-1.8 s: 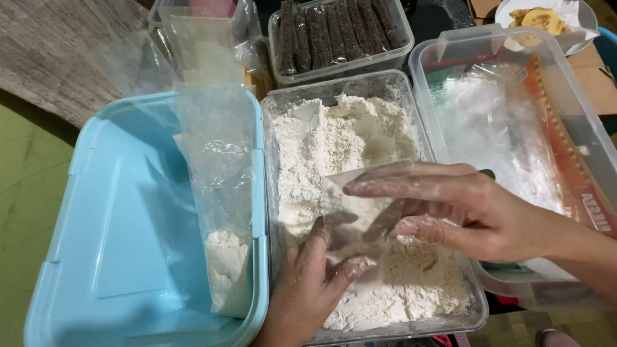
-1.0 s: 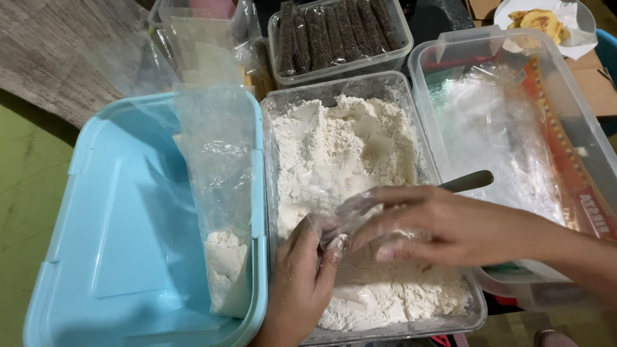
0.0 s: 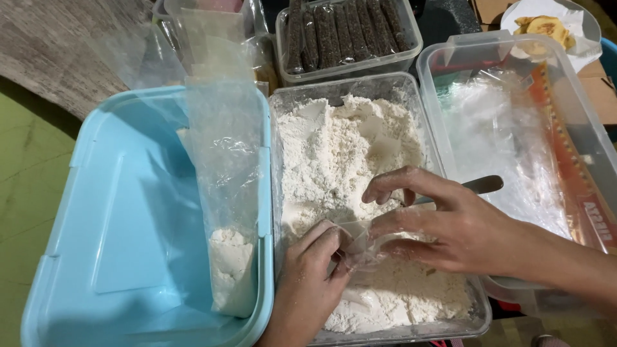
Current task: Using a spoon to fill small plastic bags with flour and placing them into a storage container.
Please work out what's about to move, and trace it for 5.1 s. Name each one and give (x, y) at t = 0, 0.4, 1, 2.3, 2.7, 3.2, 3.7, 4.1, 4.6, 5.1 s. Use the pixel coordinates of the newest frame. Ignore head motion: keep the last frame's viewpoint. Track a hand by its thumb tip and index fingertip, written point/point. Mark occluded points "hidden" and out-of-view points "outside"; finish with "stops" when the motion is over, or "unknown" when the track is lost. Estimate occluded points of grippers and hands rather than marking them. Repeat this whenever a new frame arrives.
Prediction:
metal spoon: (429, 199) (429, 199) (398, 184) (423, 144) (448, 135) (458, 149) (460, 156) (467, 152) (456, 160) (423, 209)
left hand: (354, 253)/(352, 253) (351, 257)/(338, 260) (354, 257)/(351, 245) (349, 261)/(340, 251) (357, 261)/(340, 255) (372, 280)/(341, 257) (359, 270)/(345, 258) (361, 270)/(341, 255) (360, 267)/(339, 258) (357, 258)/(352, 233)
right hand: (380, 254)/(374, 232) (403, 222)/(386, 203) (404, 181)/(393, 168) (476, 82)/(461, 89) (545, 51)/(510, 68) (550, 57)/(521, 75) (549, 63)/(518, 83) (563, 56)/(529, 74) (539, 81)/(517, 96) (526, 201)/(490, 204)

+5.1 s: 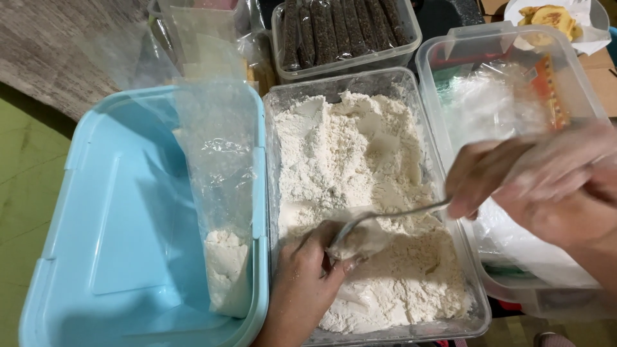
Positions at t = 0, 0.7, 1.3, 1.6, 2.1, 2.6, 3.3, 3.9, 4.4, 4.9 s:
metal spoon: (424, 208) (405, 145) (406, 161) (420, 146) (440, 129) (447, 134) (449, 156) (432, 202) (443, 137) (402, 167)
right hand: (533, 199)/(495, 202) (431, 118)/(416, 124) (422, 121)/(409, 134) (452, 89)/(437, 102) (511, 45)/(485, 66) (523, 41)/(497, 59) (561, 72)/(519, 92) (548, 186)/(513, 186) (573, 82)/(541, 81) (424, 125)/(408, 141)

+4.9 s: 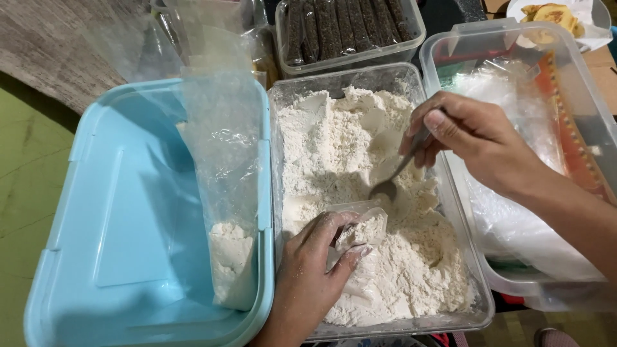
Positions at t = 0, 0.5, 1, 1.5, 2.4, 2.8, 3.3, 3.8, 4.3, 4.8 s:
metal spoon: (405, 161) (443, 122) (455, 139) (446, 188) (456, 200) (438, 143) (435, 175) (444, 172) stops
small clear plastic bag: (362, 247) (362, 246) (362, 250) (361, 252) (362, 252) (362, 249) (360, 247) (360, 246) (369, 229) (363, 242)
left hand: (360, 251)/(354, 226) (357, 253)/(355, 224) (365, 251)/(353, 236) (353, 247)/(350, 209) (357, 246)/(354, 213) (356, 249)/(354, 211) (351, 249)/(351, 212) (350, 249)/(350, 210) (358, 245)/(350, 213) (335, 232)/(345, 231)
right hand: (428, 120)/(411, 135) (531, 33)/(506, 57) (565, 46)/(527, 71) (548, 157)/(499, 171) (589, 198)/(541, 209) (480, 103)/(465, 111) (445, 144)/(465, 130) (388, 236)/(381, 222) (416, 207)/(409, 193) (406, 231)/(379, 166)

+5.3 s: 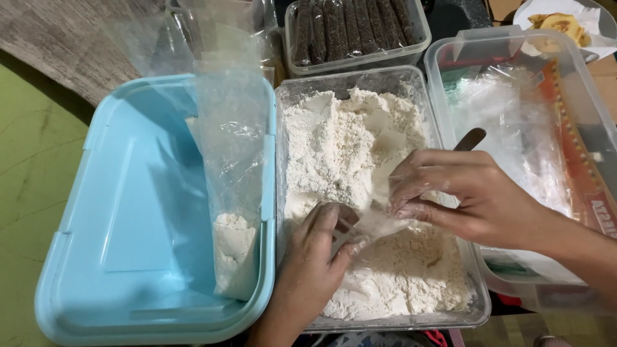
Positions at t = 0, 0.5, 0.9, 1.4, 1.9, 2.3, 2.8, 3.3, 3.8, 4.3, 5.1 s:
small clear plastic bag: (372, 233) (370, 212) (359, 207) (373, 205) (374, 196) (376, 177) (373, 166) (344, 207) (354, 208) (345, 229) (365, 230)
left hand: (358, 240)/(354, 220) (344, 225)/(351, 222) (335, 227)/(344, 208) (355, 238)/(349, 208) (348, 226)/(352, 230) (358, 244)/(351, 209) (366, 257)/(337, 212) (365, 239)/(322, 179) (350, 223)/(323, 173) (353, 225)/(336, 194) (351, 245)/(344, 235)
right hand: (401, 213)/(390, 208) (414, 213)/(401, 169) (420, 258)/(398, 227) (428, 256)/(392, 175) (418, 231)/(378, 201) (425, 235)/(390, 181) (421, 221)/(391, 141) (383, 218)/(343, 170) (387, 212)/(350, 180) (389, 233)/(361, 220) (410, 229)/(397, 207)

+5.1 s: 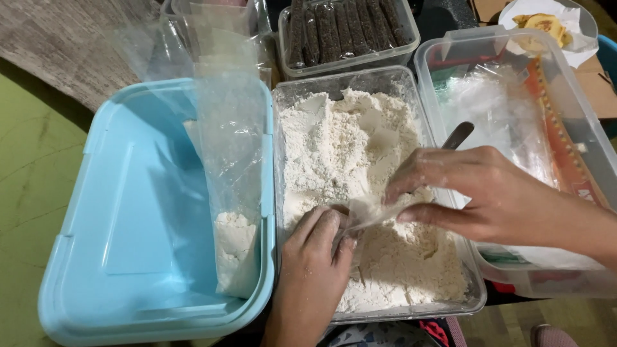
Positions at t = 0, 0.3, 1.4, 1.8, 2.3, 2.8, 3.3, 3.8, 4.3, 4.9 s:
metal spoon: (443, 150) (428, 171) (399, 155) (428, 126) (442, 120) (451, 132) (450, 131) (432, 148) (451, 107) (405, 153)
small clear plastic bag: (362, 222) (365, 224) (356, 229) (357, 230) (361, 231) (357, 229) (359, 231) (357, 238) (357, 234) (360, 228)
left hand: (349, 239)/(342, 229) (352, 242)/(338, 245) (357, 234)/(340, 247) (359, 237)/(338, 250) (357, 235)/(350, 236) (355, 233)/(348, 236) (357, 237)/(342, 237) (349, 244)/(341, 223) (345, 243)/(344, 218) (346, 241)/(346, 210)
right hand: (404, 218)/(391, 198) (441, 183)/(427, 155) (410, 136)/(402, 139) (469, 69)/(465, 72) (504, 50)/(496, 53) (502, 60)/(499, 68) (512, 63)/(505, 65) (492, 112)/(485, 106) (564, 64)/(528, 69) (426, 125)/(411, 131)

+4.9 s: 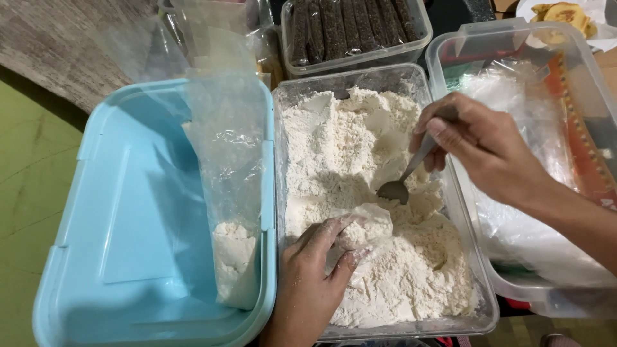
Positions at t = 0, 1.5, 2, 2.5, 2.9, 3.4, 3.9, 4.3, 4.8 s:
metal spoon: (415, 162) (454, 214) (472, 141) (434, 174) (483, 135) stops
small clear plastic bag: (364, 239) (362, 243) (366, 240) (368, 240) (361, 242) (374, 227) (386, 203) (380, 203) (349, 227)
left hand: (350, 252)/(350, 219) (355, 249)/(351, 215) (348, 250)/(348, 229) (347, 252)/(352, 225) (344, 250)/(340, 223) (344, 254)/(337, 214) (352, 265)/(368, 218) (360, 258)/(356, 203) (353, 252)/(315, 186)
right hand: (438, 130)/(421, 136) (536, 229)/(513, 232) (565, 133)/(533, 132) (444, 152)/(443, 145) (405, 239)/(380, 211) (414, 205)/(410, 197) (433, 191)/(434, 185) (420, 221)/(411, 183) (414, 234)/(376, 210)

